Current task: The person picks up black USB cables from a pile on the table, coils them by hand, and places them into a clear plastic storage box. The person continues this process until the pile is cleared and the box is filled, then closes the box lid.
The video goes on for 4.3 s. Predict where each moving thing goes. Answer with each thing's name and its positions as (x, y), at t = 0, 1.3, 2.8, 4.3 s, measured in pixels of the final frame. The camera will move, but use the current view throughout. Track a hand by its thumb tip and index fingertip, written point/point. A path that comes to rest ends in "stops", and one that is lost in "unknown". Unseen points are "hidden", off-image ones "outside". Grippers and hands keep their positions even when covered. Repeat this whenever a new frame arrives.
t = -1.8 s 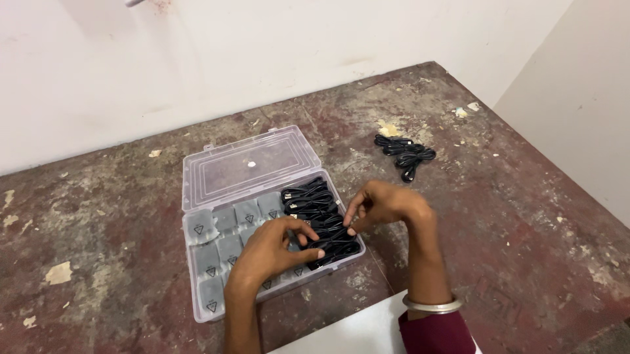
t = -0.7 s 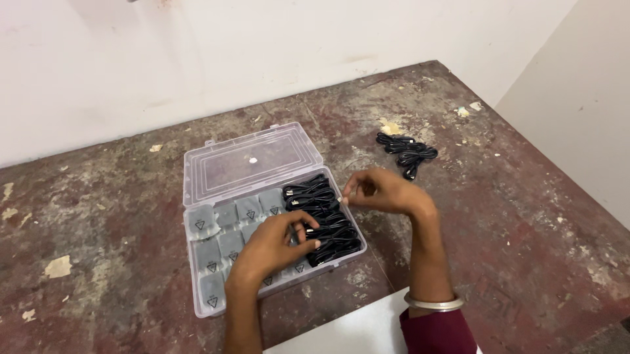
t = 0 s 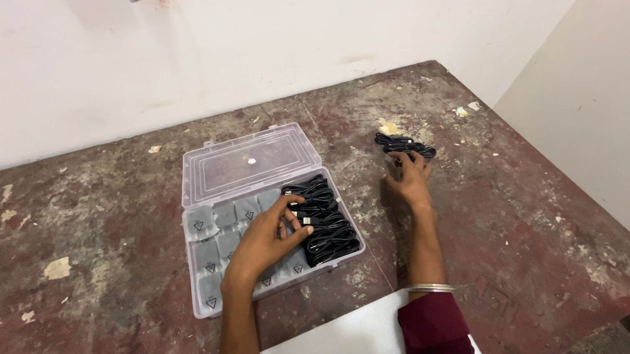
coiled black USB cable: (418, 154) (408, 162) (359, 152) (311, 195)
left hand: (311, 233)/(303, 203) (306, 231)/(304, 206) (306, 231)/(305, 218) (288, 195)/(286, 207)
right hand: (386, 182)/(392, 159) (415, 173)/(418, 160) (369, 169)/(365, 150) (333, 188)/(330, 191)

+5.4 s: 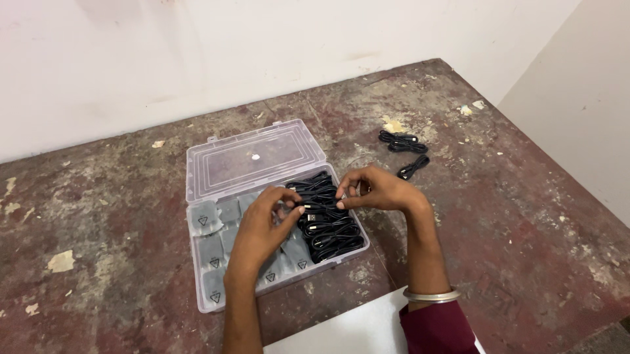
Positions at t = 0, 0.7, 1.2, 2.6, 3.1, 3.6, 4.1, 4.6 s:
coiled black USB cable: (413, 167) (413, 167) (413, 167) (409, 172) (395, 164) (363, 154) (316, 180) (309, 188)
left hand: (303, 211)/(297, 200) (303, 212)/(302, 206) (305, 212)/(302, 207) (304, 213)/(305, 204) (305, 212)/(304, 204) (305, 213)/(305, 205) (309, 211)/(306, 197) (315, 201)/(307, 180)
right hand: (340, 209)/(339, 201) (338, 208)/(353, 198) (338, 210)/(351, 201) (397, 182)/(410, 168) (384, 174)/(392, 157) (366, 159)/(363, 153) (332, 175)/(330, 179) (315, 186)/(313, 186)

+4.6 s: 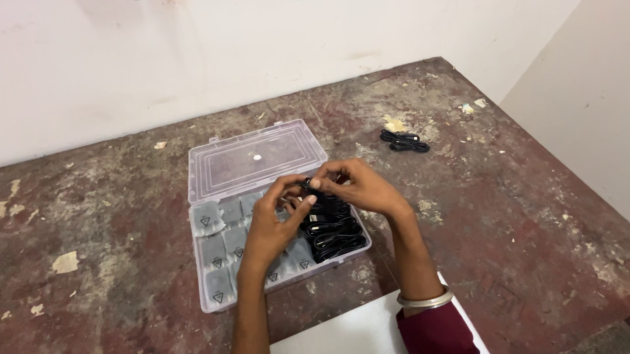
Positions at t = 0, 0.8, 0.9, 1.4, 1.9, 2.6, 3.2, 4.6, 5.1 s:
coiled black USB cable: (309, 188) (311, 177) (312, 178) (327, 201) (328, 215) (331, 218) (329, 215) stops
left hand: (316, 201)/(307, 180) (296, 191)/(288, 166) (297, 192)/(290, 168) (311, 216)/(309, 194) (310, 229)/(312, 208) (316, 234)/(312, 214) (312, 225)/(307, 216) (313, 225)/(309, 205) (313, 224)/(311, 210)
right hand: (315, 185)/(313, 185) (327, 184)/(324, 167) (330, 186)/(326, 169) (349, 206)/(340, 196) (356, 218)/(345, 208) (353, 222)/(345, 213) (347, 219)/(345, 214) (345, 220)/(340, 206) (345, 219)/(340, 206)

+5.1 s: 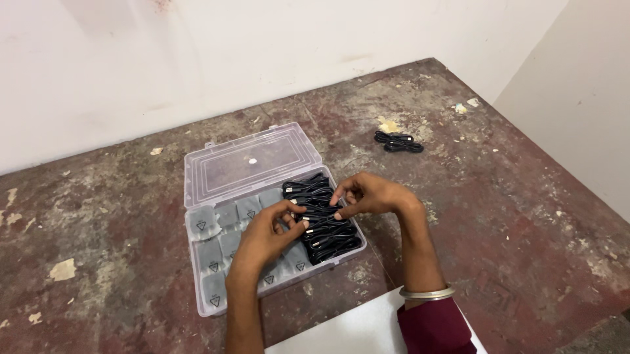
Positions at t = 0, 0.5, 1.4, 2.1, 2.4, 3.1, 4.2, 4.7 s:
coiled black USB cable: (404, 147) (404, 147) (404, 147) (400, 154) (400, 156) (391, 157) (372, 153) (354, 162)
right hand: (340, 220)/(334, 208) (346, 194)/(342, 190) (418, 158)/(430, 140) (404, 164)/(412, 156) (404, 168)/(413, 153) (388, 166)/(400, 151) (378, 162)/(377, 151) (368, 171)/(361, 161)

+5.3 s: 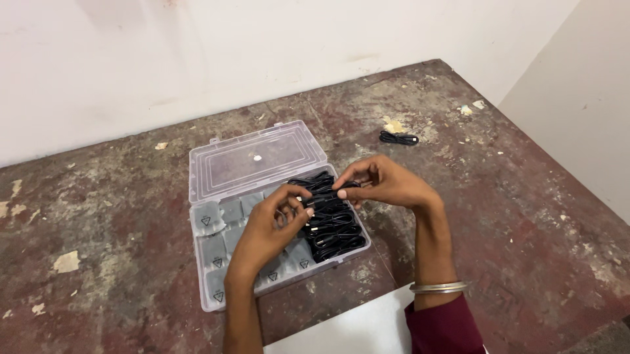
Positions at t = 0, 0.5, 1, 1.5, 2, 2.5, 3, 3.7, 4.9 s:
coiled black USB cable: (330, 195) (331, 209) (335, 233) (336, 237) (340, 240) (341, 239) (341, 239) (341, 244) (338, 246)
left hand: (312, 213)/(309, 196) (317, 225)/(313, 212) (318, 247)/(317, 240) (322, 250)/(318, 241) (325, 252)/(322, 243) (322, 252)/(321, 242) (326, 253)/(322, 246) (325, 258)/(321, 249) (323, 240)/(318, 237)
right hand: (344, 199)/(334, 190) (347, 206)/(338, 204) (356, 227)/(343, 219) (360, 229)/(352, 223) (363, 231)/(356, 226) (362, 230)/(357, 223) (360, 229)/(358, 220) (353, 237)/(359, 209) (353, 202)/(370, 195)

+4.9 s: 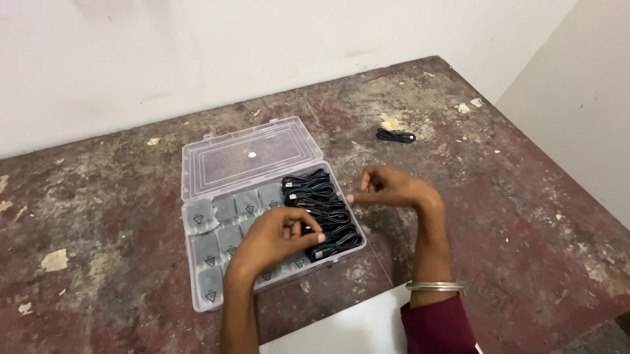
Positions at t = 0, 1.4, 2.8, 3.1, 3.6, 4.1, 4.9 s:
coiled black USB cable: (396, 136) (393, 136) (406, 137) (397, 126) (351, 180) (320, 206) (294, 188)
left hand: (320, 241)/(316, 237) (326, 241)/(322, 221) (321, 234)/(318, 219) (320, 232)/(318, 221) (314, 213)/(319, 207) (316, 206)/(325, 203) (302, 192)/(289, 182)
right hand: (351, 202)/(368, 195) (386, 147)/(401, 133) (405, 139)/(414, 129) (399, 131)/(405, 114) (359, 179)/(349, 164) (326, 213)/(314, 199) (319, 194)/(322, 173)

